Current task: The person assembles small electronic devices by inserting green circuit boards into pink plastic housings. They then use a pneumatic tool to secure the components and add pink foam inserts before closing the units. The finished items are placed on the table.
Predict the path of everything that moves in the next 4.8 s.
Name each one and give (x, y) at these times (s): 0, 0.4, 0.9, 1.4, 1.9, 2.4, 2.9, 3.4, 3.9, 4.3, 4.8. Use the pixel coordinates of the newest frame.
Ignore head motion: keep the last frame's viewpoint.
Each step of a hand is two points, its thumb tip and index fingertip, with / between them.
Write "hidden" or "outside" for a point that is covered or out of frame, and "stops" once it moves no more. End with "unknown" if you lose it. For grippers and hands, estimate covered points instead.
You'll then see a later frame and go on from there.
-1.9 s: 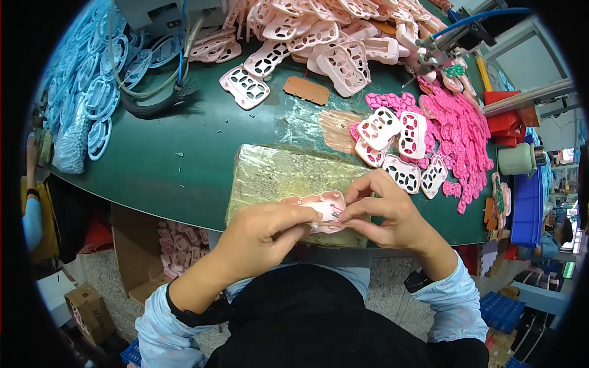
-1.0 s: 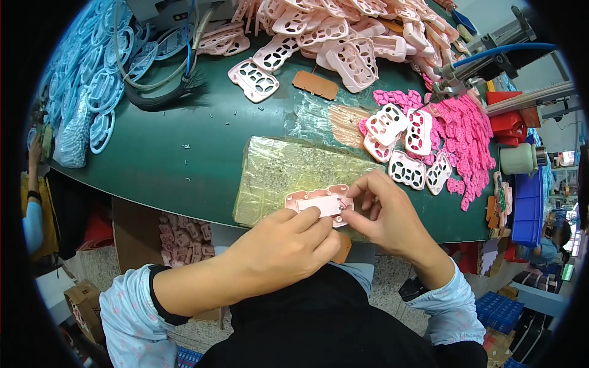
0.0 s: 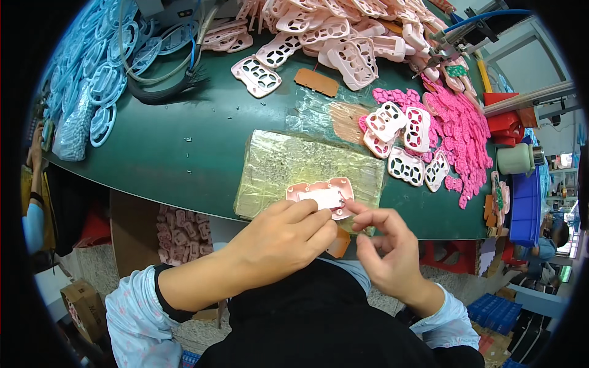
pink plastic housing base: (320, 197) (320, 197) (326, 203) (319, 206) (320, 207) (320, 207) (319, 208) (319, 207) (319, 205) (320, 204) (326, 209)
green circuit board: (339, 243) (338, 245) (330, 208) (320, 207) (321, 203) (320, 206) (319, 204) (319, 204) (319, 203) (320, 199) (326, 201)
left hand: (307, 246)/(322, 228) (310, 245)/(326, 226) (309, 230)/(326, 183) (303, 234)/(315, 202) (306, 234)/(309, 192) (304, 235)/(312, 201) (303, 235)/(305, 187) (302, 236)/(308, 202) (303, 234)/(309, 200) (303, 214)/(314, 188) (317, 215)/(322, 187)
right hand: (356, 238)/(356, 217) (353, 242)/(347, 221) (357, 213)/(356, 201) (340, 208)/(339, 192) (341, 223)/(337, 206) (339, 222)/(334, 208) (339, 220)/(333, 206) (342, 221)/(333, 207) (337, 219)/(331, 207) (336, 218)/(332, 205) (343, 218)/(340, 207)

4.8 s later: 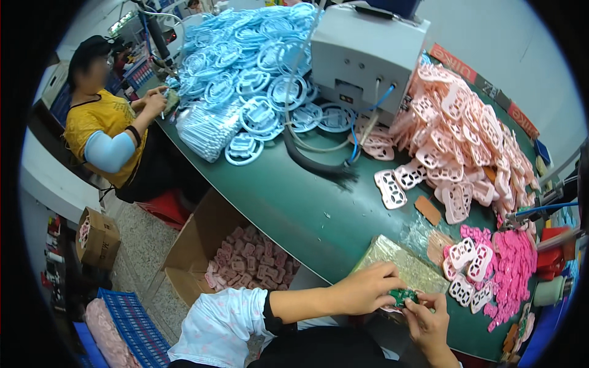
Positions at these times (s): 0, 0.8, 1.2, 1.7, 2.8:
pneumatic screwdriver: (543, 212) (543, 212) (543, 212) (543, 212) (497, 325)
left hand: (392, 304)/(404, 286) (393, 306)/(404, 287) (381, 314)/(396, 297) (380, 315)/(397, 305) (385, 317)/(403, 305)

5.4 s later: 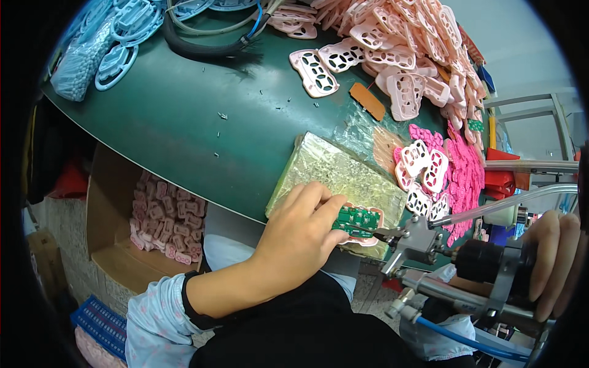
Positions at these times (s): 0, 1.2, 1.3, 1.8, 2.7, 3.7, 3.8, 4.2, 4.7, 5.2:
pink plastic housing base: (354, 224) (367, 232) stops
green circuit board: (355, 222) (376, 229) stops
pneumatic screwdriver: hidden (533, 188) (533, 181) (530, 110) stops
pink perforated housing cover: (314, 73) (314, 73) (324, 76) (281, 52) (319, 163) (361, 196) (363, 192) (360, 199) (358, 202) (389, 214)
bright pink button insert: hidden hidden hidden hidden (434, 173) (373, 194) (374, 191) (367, 200) (368, 206) (399, 217)
left hand: (340, 238)/(344, 200) (309, 104)/(309, 61) (315, 93)/(315, 51) (285, 60)/(278, 54) (316, 142)/(333, 126) (370, 227)/(374, 186) (370, 220)/(372, 184) (364, 219)/(371, 192) (363, 216)/(359, 192) (388, 219)/(377, 185)

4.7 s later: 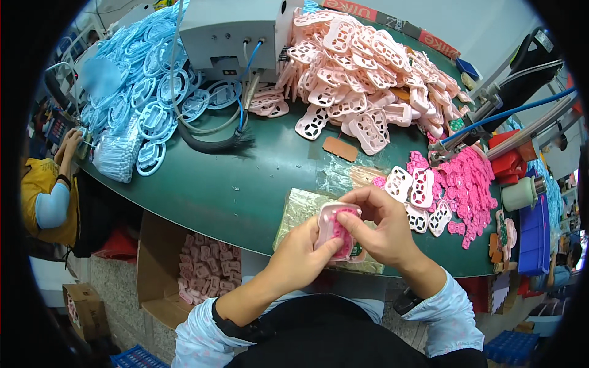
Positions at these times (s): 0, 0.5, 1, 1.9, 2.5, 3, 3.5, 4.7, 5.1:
pink plastic housing base: (356, 254) (356, 254) (356, 254) (330, 245) (328, 259) (332, 252) (344, 252) (345, 252) (351, 247)
green circuit board: (356, 248) (356, 248) (356, 248) (333, 242) hidden hidden hidden hidden hidden
pink perforated housing cover: (338, 230) (357, 232) (342, 207) (372, 226) (333, 243) (337, 239) (344, 246) (344, 239) (351, 242)
bright pink button insert: (342, 231) (360, 233) (343, 201) (368, 225) (334, 239) (337, 240) hidden (342, 233) hidden
left hand: (340, 239)/(339, 222) (345, 235)/(343, 213) (331, 194)/(341, 198) (333, 271)/(327, 223) (329, 275)/(325, 221) (332, 258)/(330, 223) (329, 265)/(341, 239) (332, 240)/(342, 236) (337, 258)/(345, 233)
right hand: (341, 218)/(343, 200) (370, 249)/(357, 182) (352, 232)/(354, 201) (388, 242)/(365, 218) (344, 270)/(342, 246) (348, 260)/(348, 237) (356, 256)/(354, 235) (364, 243)/(366, 224) (354, 255)/(353, 232)

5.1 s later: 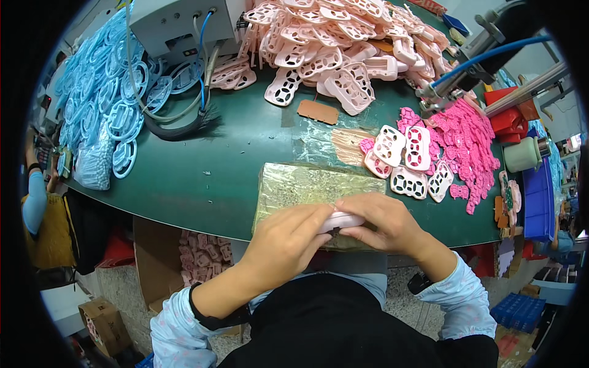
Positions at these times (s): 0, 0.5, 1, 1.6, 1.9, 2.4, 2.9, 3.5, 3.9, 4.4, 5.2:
pink plastic housing base: (339, 224) (339, 218) (336, 205) (326, 204) (329, 206) (331, 206) (334, 206) (339, 208) (324, 205) stops
pneumatic screwdriver: (483, 53) (483, 53) (483, 53) (489, 46) (430, 199) (313, 201) (412, 183) (239, 160) (233, 183) (167, 181) (136, 247)
pink perforated housing cover: (339, 218) (339, 214) (336, 202) (329, 215) (333, 217) (335, 217) (338, 216) (343, 218) (320, 213) (325, 213) (321, 211)
left hand: (325, 237)/(330, 209) (326, 228)/(332, 207) (321, 217)/(324, 195) (324, 227)/(326, 192) (325, 227)/(329, 192) (328, 226)/(330, 193) (328, 226)/(327, 194) (331, 228)/(331, 190) (353, 248)/(352, 210) (363, 251)/(359, 226) (368, 247)/(371, 213)
right hand: (344, 232)/(340, 206) (340, 227)/(342, 207) (338, 215)/(338, 191) (518, 34)/(492, 14) (574, 145)/(535, 62) (517, 212)/(504, 212) unknown

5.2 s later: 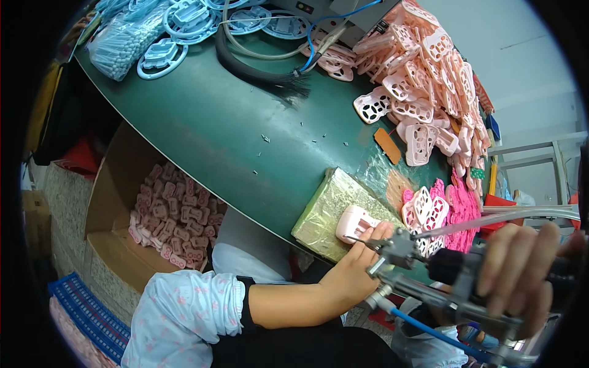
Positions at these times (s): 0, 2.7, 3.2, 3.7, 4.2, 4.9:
pneumatic screwdriver: (469, 269) (550, 186) stops
pink plastic housing base: hidden (505, 190) (435, 261) (374, 266) (366, 245) (357, 241)
green circuit board: hidden hidden hidden (406, 250) (405, 235) (356, 248)

